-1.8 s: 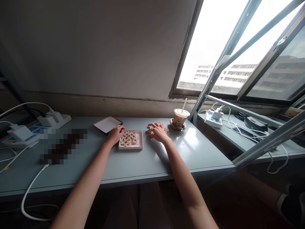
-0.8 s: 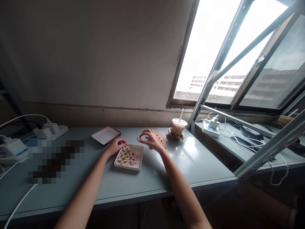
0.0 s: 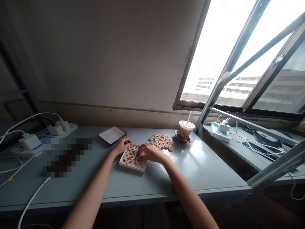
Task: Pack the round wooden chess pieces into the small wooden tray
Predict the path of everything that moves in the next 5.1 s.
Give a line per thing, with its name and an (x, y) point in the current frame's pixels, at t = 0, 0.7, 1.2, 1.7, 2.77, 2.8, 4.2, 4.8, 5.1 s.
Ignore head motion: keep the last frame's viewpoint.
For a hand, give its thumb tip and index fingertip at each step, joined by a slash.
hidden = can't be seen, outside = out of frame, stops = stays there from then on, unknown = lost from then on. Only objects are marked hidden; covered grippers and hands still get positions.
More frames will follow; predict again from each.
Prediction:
small square tray: (133, 158) (134, 158) (134, 159) (132, 158) (133, 163) stops
round wooden chess piece: (139, 158) (156, 142) (154, 144) hidden hidden hidden hidden hidden hidden
right hand: (141, 158)/(138, 155) (153, 143)/(154, 139) (152, 144)/(152, 142) (138, 161)/(135, 157) (143, 153)/(140, 148) (141, 155)/(138, 150) (140, 151)/(137, 146) (147, 144)/(147, 142) (142, 153)/(139, 149)

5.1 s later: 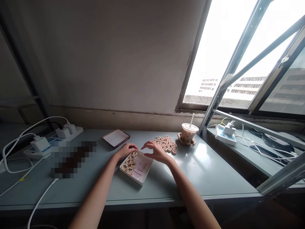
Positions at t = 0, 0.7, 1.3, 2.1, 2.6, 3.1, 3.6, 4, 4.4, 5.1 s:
round wooden chess piece: (136, 153) (154, 147) hidden hidden hidden hidden hidden hidden hidden hidden
round wooden chess piece: hidden hidden (132, 169) (155, 151) hidden hidden hidden hidden hidden hidden
round wooden chess piece: hidden hidden hidden hidden (131, 158) (131, 158) (131, 158) (131, 158) (132, 158) (148, 146)
right hand: (146, 155)/(142, 150) (152, 149)/(150, 145) (136, 173)/(132, 167) (154, 152)/(152, 148) (136, 158)/(135, 155) (143, 147)/(142, 144) (148, 148)/(145, 141) (146, 147)/(143, 141) (133, 161)/(132, 155) (147, 147)/(147, 146)

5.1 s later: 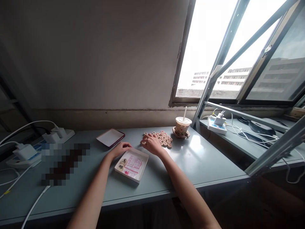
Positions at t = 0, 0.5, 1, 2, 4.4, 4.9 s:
small square tray: (132, 165) (129, 168) (132, 164) (132, 164) (132, 160) (133, 157)
folded red-printed chessboard sheet: (133, 165) (133, 165) (133, 165) (133, 165) (133, 165) (162, 167)
round wooden chess piece: (124, 161) (125, 159) (147, 144) hidden hidden hidden
round wooden chess piece: (121, 167) (121, 167) (121, 167) (150, 146) hidden hidden
right hand: (143, 144)/(142, 142) (128, 164)/(124, 158) (147, 146)/(146, 144) (149, 149)/(147, 147) (186, 179)/(186, 178) (167, 162)/(168, 160)

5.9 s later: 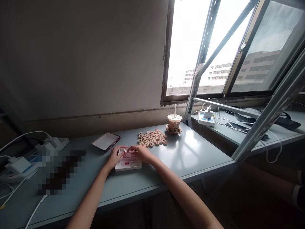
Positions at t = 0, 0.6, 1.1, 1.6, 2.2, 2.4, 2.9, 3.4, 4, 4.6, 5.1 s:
small square tray: (129, 160) (129, 160) (128, 163) (127, 161) (130, 164) (131, 163) (131, 164) (131, 166) (135, 169) stops
folded red-printed chessboard sheet: (129, 158) (128, 159) (128, 162) (134, 165) stops
round wooden chess piece: hidden hidden hidden hidden hidden hidden hidden (136, 150) (129, 158) stops
left hand: (125, 152)/(127, 150) (126, 153)/(125, 145) (125, 153)/(125, 150) (123, 154)/(124, 148) (124, 153)/(125, 151) (124, 153)/(125, 152) (124, 153)/(125, 152) (126, 154)/(127, 152) (130, 157)/(131, 155) (131, 159)/(131, 156) (131, 160)/(131, 156)
right hand: (133, 152)/(128, 153) (136, 154)/(129, 149) (132, 160)/(131, 158) (143, 146)/(142, 146) (143, 148)/(143, 145) (143, 148)/(144, 146) (143, 149)/(145, 146) (133, 153)/(135, 149) (133, 159)/(132, 157) (143, 146)/(140, 147) (142, 149)/(141, 148)

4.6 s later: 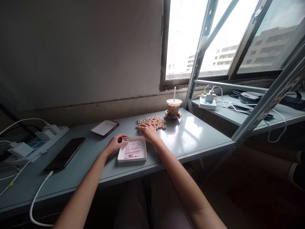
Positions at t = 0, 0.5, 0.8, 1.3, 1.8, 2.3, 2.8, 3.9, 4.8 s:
small square tray: (132, 150) (133, 151) (132, 151) (134, 151) (134, 150) (132, 148) (133, 147) (133, 140) (135, 144)
round wooden chess piece: hidden (140, 132) (134, 131) (132, 140) (131, 136) stops
left hand: (129, 142)/(129, 139) (129, 142)/(129, 139) (129, 142)/(129, 138) (129, 142)/(129, 138) (127, 139)/(128, 139) (122, 137)/(124, 138) (122, 137)/(124, 137) (125, 130)/(127, 131) (132, 134)/(132, 132)
right hand: (141, 130)/(138, 131) (140, 133)/(139, 132) (134, 132)/(135, 130) (133, 141)/(133, 140) (145, 127)/(144, 128) (145, 131)/(146, 130) (134, 139)/(134, 138) (142, 128)/(139, 127) (142, 130)/(143, 127)

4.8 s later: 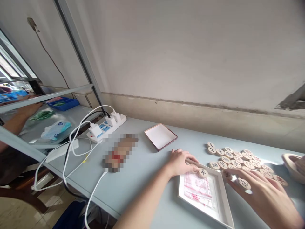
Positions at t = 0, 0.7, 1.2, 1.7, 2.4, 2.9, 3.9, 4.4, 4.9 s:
small square tray: (204, 193) (205, 197) (201, 192) (200, 192) (200, 192) (193, 194) (195, 194) (193, 194) (195, 192)
round wooden chess piece: hidden (217, 181) (221, 181) (219, 187) stops
round wooden chess piece: hidden hidden hidden hidden (232, 174) (186, 179) stops
round wooden chess piece: hidden hidden hidden hidden hidden hidden (209, 180) (196, 183) (192, 184)
left hand: (201, 171)/(200, 165) (203, 173)/(205, 167) (202, 172)/(203, 168) (202, 173)/(202, 169) (191, 166)/(190, 164) (189, 165)/(190, 164) (194, 178)/(196, 167) (199, 180)/(197, 169) (199, 184)/(197, 169)
right hand: (229, 180)/(226, 170) (217, 186)/(214, 174) (224, 179)/(220, 180) (225, 177)/(221, 171) (229, 177)/(225, 170) (187, 186)/(186, 182) (211, 181)/(211, 177) (199, 184)/(198, 183) (238, 176)/(233, 172)

